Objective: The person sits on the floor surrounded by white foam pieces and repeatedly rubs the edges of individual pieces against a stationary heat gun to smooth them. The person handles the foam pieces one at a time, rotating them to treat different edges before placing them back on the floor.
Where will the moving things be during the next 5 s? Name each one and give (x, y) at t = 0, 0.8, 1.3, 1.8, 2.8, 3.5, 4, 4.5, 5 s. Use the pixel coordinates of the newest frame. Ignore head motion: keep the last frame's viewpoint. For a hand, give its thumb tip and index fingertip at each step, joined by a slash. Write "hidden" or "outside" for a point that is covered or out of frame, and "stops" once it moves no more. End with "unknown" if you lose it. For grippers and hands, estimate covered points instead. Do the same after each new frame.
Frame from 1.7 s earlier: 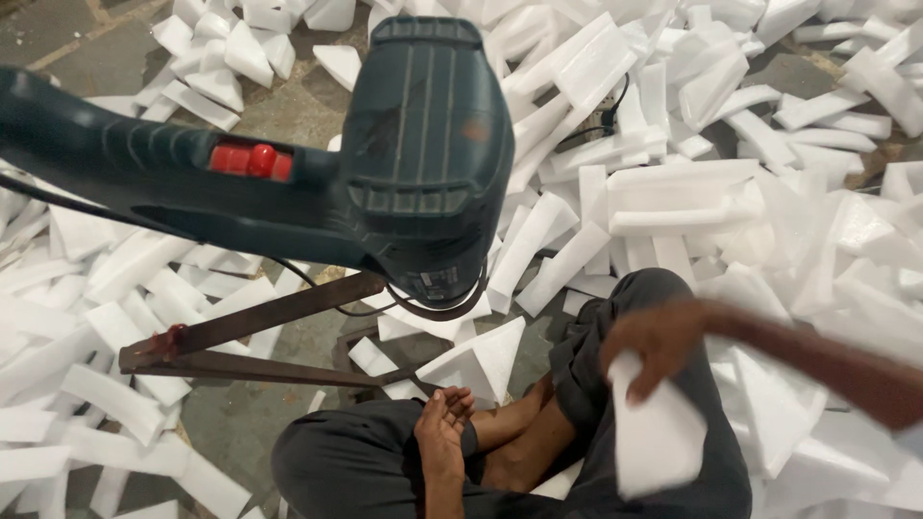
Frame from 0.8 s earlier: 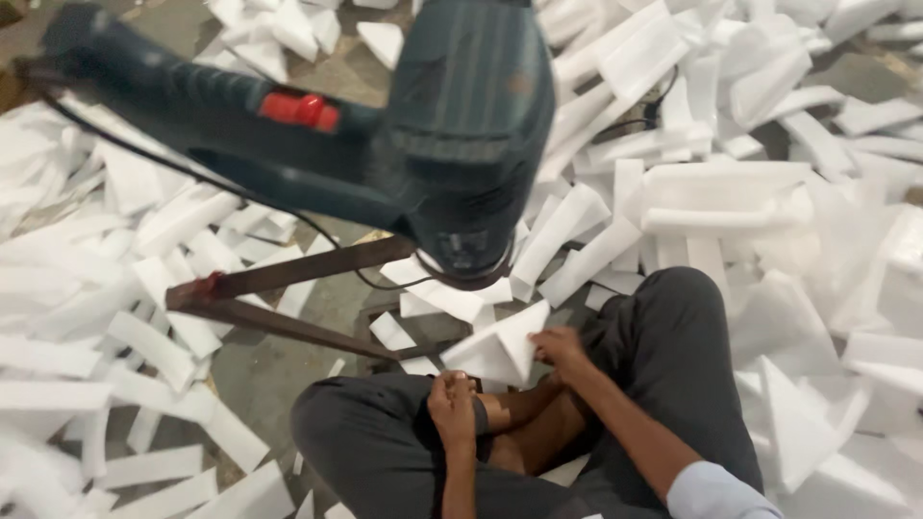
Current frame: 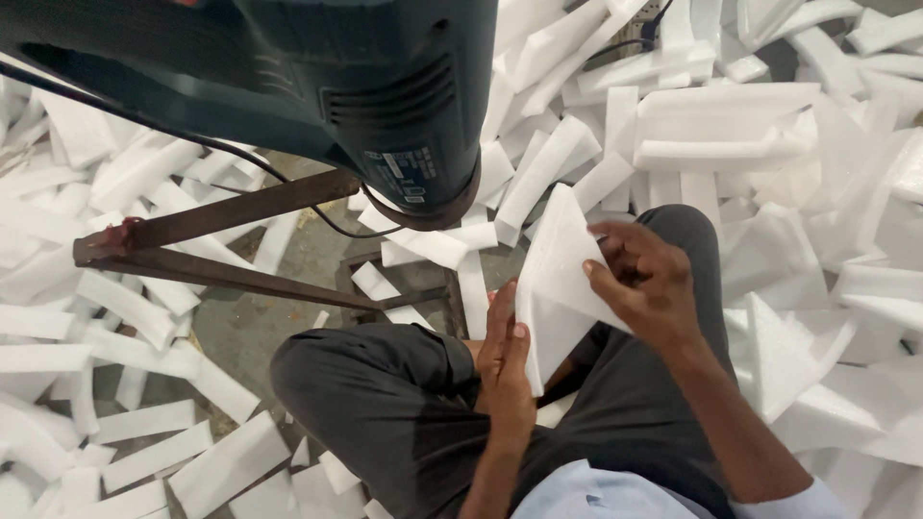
white triangular foam corner: (560, 285) (557, 289) (538, 305) (511, 288) (506, 222) (534, 250) (532, 351) (539, 334) (507, 295)
left hand: (522, 324)/(515, 287) (558, 352)/(502, 288) (513, 349)/(487, 295) (426, 356)/(456, 277) (467, 289)/(469, 238) (562, 318)/(497, 272) (522, 353)/(515, 332) (500, 324)/(488, 303) (460, 282)/(449, 253)
right hand: (589, 265)/(593, 233) (573, 299)/(570, 289) (555, 303)/(549, 292) (531, 281)/(525, 268) (517, 210)/(512, 201) (546, 259)/(538, 252) (546, 345)/(533, 326) (530, 304)/(509, 269) (494, 259)/(483, 219)

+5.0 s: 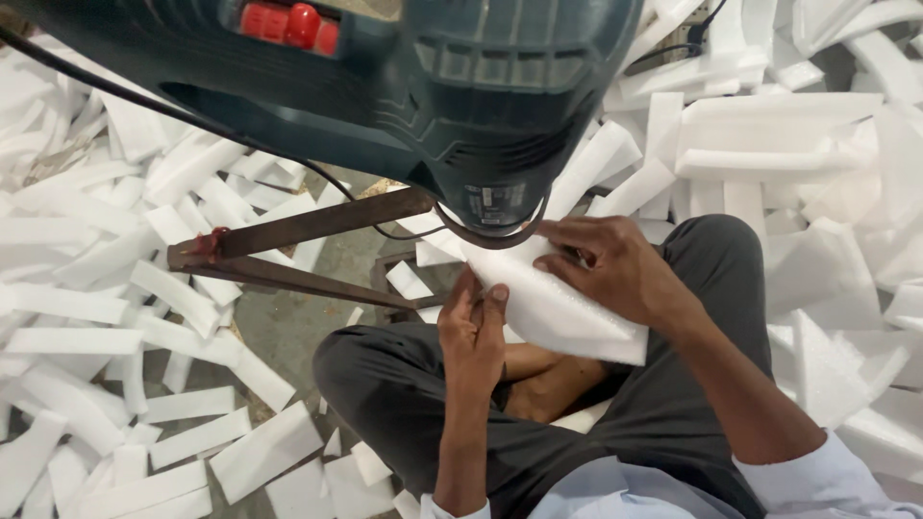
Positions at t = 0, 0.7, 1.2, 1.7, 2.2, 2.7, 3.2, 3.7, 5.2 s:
white triangular foam corner: (555, 303) (590, 395) (595, 381) (597, 348) (582, 336) (524, 253) (562, 277) (579, 293) (567, 314)
left hand: (503, 286)/(491, 255) (553, 378)/(550, 348) (558, 356)/(552, 328) (548, 347)/(547, 326) (549, 345)/(542, 321) (479, 229)/(483, 217) (535, 312)/(510, 271) (557, 334)/(531, 297) (549, 354)/(517, 303)
right hand: (539, 265)/(530, 224) (594, 365)/(564, 315) (627, 346)/(617, 321) (613, 345)/(606, 338) (614, 330)/(601, 309) (566, 214)/(550, 193) (585, 290)/(585, 270) (596, 319)/(595, 302) (583, 357)/(576, 317)

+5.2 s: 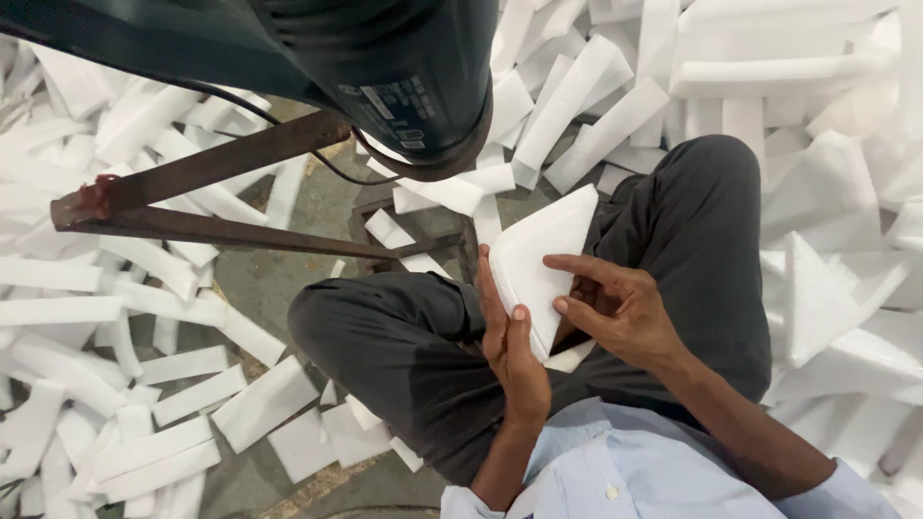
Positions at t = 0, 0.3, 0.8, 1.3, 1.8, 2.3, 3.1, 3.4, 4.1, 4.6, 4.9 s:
white triangular foam corner: (539, 262) (539, 264) (534, 251) (477, 206) (492, 218) (520, 239) (556, 201) (513, 176) (529, 323) hidden hidden
left hand: (518, 306)/(485, 255) (487, 327)/(482, 260) (430, 329)/(466, 239) (364, 218)/(414, 137) (436, 248)/(450, 182) (522, 275)/(476, 234) (407, 213)/(495, 200) (375, 192)/(447, 176) (455, 308)/(479, 319) (427, 304)/(452, 308) (428, 307)/(452, 309)
right hand: (560, 306)/(552, 265) (558, 303)/(550, 263) (554, 285)/(548, 242) (493, 163)/(487, 129) (510, 221)/(509, 185) (534, 270)/(525, 229) (599, 226)/(609, 152) (557, 199)/(568, 111) (587, 325)/(568, 266) (659, 91)/outside (763, 110)/(869, 41)

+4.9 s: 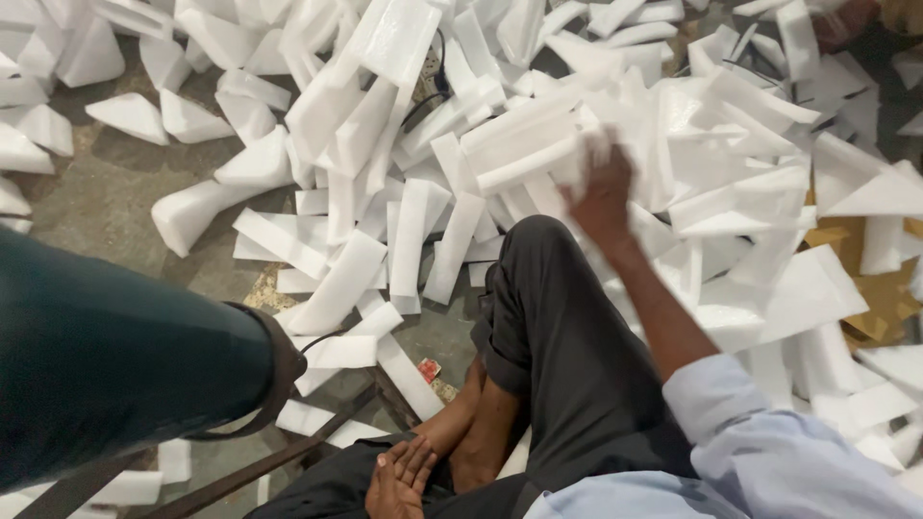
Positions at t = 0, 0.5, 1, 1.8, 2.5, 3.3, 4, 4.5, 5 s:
white triangular foam corner: hidden hidden (645, 280) (622, 266) (516, 388) (458, 481) (476, 427) (455, 473) (452, 468)
left hand: (378, 461)/(403, 448) (370, 452)/(401, 442) (366, 442)/(393, 439) (442, 468)/(451, 451) (489, 390)/(478, 364) (444, 442)/(446, 425) (439, 447)/(433, 424) (428, 498)/(431, 474) (410, 488)/(420, 466)
right hand: (551, 182)/(583, 123) (635, 190)/(660, 152) (660, 327)/(661, 274) (711, 227)/(711, 187) (531, 370)/(509, 352) (451, 279)/(430, 247) (493, 327)/(442, 277) (451, 330)/(418, 315) (474, 356)/(470, 342)

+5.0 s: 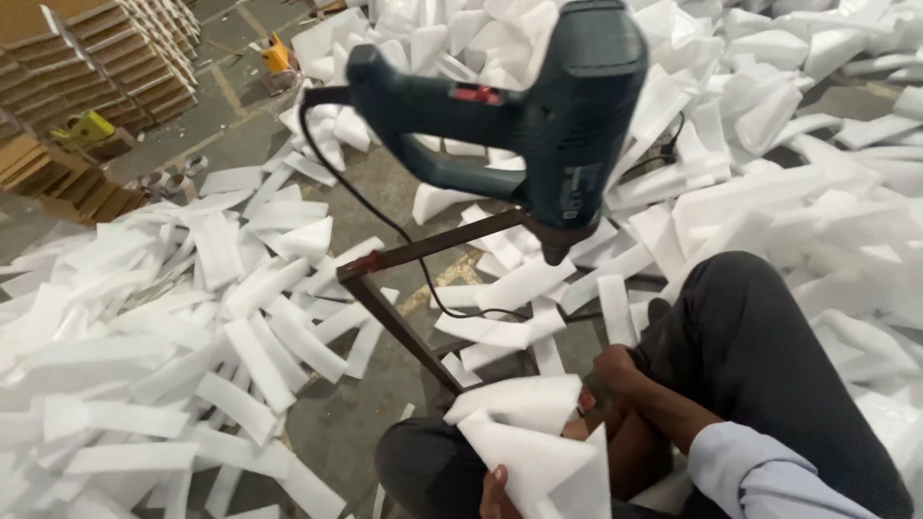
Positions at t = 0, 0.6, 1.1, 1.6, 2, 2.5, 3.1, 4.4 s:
white triangular foam corner: (545, 464) (611, 435) (633, 427) (623, 389) (678, 406) (676, 361) (656, 343) (640, 331)
white rectangular foam strip: (519, 399) (591, 373) (639, 346) (879, 246) hidden hidden hidden hidden
left hand: (509, 449)/(518, 445) (567, 398)/(582, 393) (602, 380)/(606, 366) (593, 339)/(623, 329) (665, 346)/(651, 332) (651, 367)/(638, 352) (633, 343)/(612, 321) (661, 339)/(596, 311)
right hand: (600, 379)/(600, 367) (622, 351)/(607, 358) (677, 314)/(643, 321) (885, 279)/(914, 243) (737, 341)/(727, 322) (705, 327)/(704, 321) (678, 344)/(675, 333) (662, 320)/(651, 311)

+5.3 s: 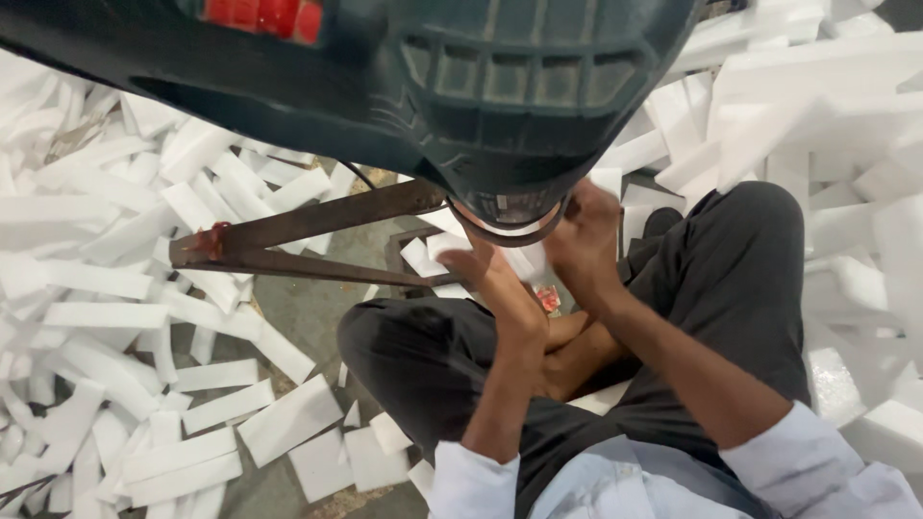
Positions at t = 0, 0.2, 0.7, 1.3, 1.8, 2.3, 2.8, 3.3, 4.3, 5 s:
white triangular foam corner: (525, 252) (544, 260) (559, 275) (562, 244) (554, 286) (530, 316) (578, 356) (560, 304) (589, 299) (574, 292)
left hand: (444, 260)/(474, 205) (500, 296)/(499, 241) (501, 325)/(504, 262) (459, 339)/(490, 259) (477, 314)/(498, 267) (505, 284)/(503, 295) (525, 309)/(535, 313) (509, 292)/(513, 261) (552, 310)/(543, 278) (574, 355)/(516, 277)
right hand: (539, 189)/(538, 194) (564, 231)/(556, 217) (578, 282)/(566, 255) (584, 283)/(557, 238) (559, 268)/(562, 241) (553, 314)/(546, 277) (582, 343)/(588, 319) (554, 277)/(552, 224) (611, 320)/(611, 308) (601, 345)/(587, 301)

